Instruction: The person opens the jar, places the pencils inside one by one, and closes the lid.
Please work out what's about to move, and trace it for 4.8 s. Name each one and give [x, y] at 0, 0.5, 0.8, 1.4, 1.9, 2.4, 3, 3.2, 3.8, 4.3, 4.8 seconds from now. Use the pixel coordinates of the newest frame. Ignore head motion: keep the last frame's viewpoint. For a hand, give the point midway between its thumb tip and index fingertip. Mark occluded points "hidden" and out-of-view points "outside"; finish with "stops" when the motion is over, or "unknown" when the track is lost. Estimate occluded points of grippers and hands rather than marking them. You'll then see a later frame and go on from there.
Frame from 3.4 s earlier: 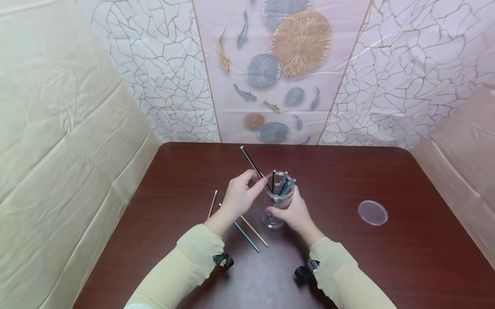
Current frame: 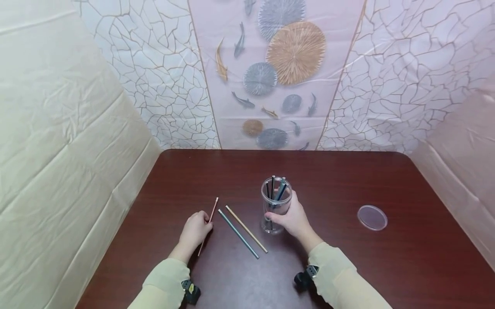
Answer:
red pencil: [208, 227] [206, 224] [206, 220] [220, 204] [229, 203] [238, 198] [237, 183] [246, 183] [258, 184] [270, 204] [270, 204]
left hand: [215, 221] [214, 219] [215, 215] [228, 199] [238, 195] [245, 194] [255, 182] [261, 184] [270, 185] [263, 186] [241, 202]

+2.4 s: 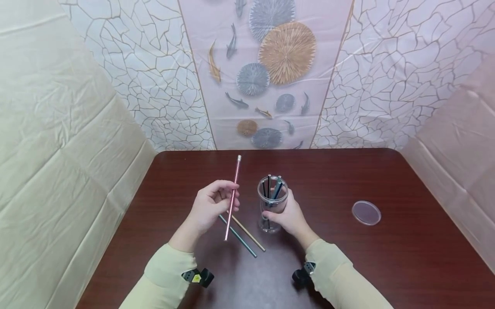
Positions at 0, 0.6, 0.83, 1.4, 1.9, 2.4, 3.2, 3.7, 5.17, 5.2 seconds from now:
red pencil: [233, 197] [232, 182] [241, 182] [253, 184] [266, 203] stops
left hand: [240, 193] [249, 181] [256, 183] [264, 184] [258, 185] [237, 202] [230, 220] stops

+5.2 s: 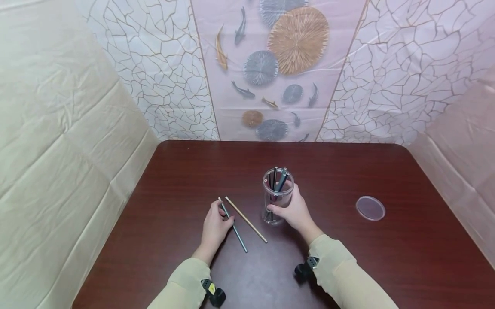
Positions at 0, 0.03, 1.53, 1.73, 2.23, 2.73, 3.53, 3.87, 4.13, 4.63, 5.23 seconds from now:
teal pencil: [233, 225] [232, 225] [216, 206] [217, 203] [224, 197] [216, 189] [238, 169] [249, 169] [252, 170] [259, 173] [275, 196]
left hand: [233, 209] [233, 209] [219, 183] [224, 183] [230, 183] [239, 176] [261, 172] [267, 172] [270, 173] [275, 171] [260, 170]

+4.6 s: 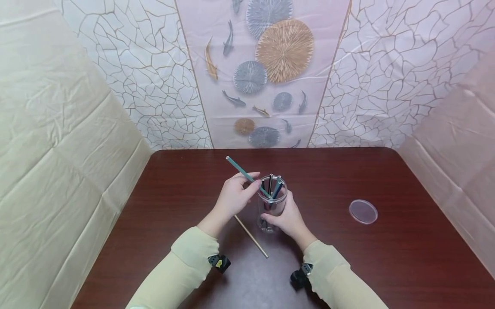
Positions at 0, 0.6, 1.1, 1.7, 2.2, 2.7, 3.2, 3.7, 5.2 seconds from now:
teal pencil: [251, 179] [268, 201] stops
yellow pencil: [248, 233] [248, 233] [248, 233] [248, 233] [246, 231] [247, 231] [242, 232] [236, 232] [228, 218]
left hand: [265, 177] [251, 176] [241, 189] [238, 199] [242, 210] [244, 211] [240, 212] [234, 211] [237, 209]

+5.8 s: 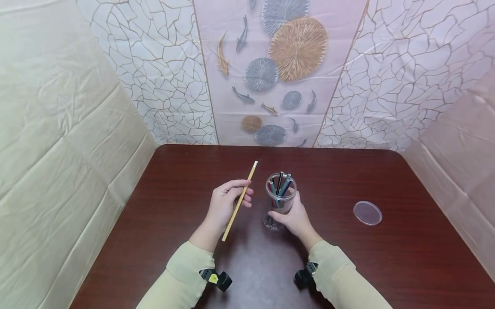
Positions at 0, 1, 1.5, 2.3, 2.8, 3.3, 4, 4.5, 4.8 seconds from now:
yellow pencil: [240, 201] [239, 170] [255, 166] [277, 202] stops
left hand: [252, 185] [264, 173] [274, 176] [276, 172] [272, 173] [269, 185] [284, 193] stops
right hand: [283, 200] [283, 200] [283, 200] [283, 201] [283, 201] [284, 201] [285, 204] [289, 205] [312, 204]

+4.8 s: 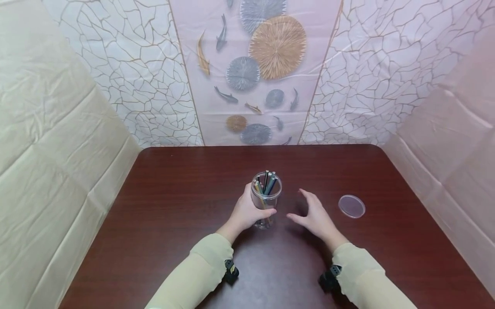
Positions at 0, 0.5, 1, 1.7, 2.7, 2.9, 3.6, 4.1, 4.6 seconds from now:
clear round plastic lid: [352, 206] [352, 206] [352, 206] [350, 205] [327, 182] [314, 177] [291, 173] [272, 179] [264, 183]
right hand: [298, 201] [326, 199] [346, 200] [351, 202] [329, 179] [317, 173] [293, 169] [275, 176] [267, 180]

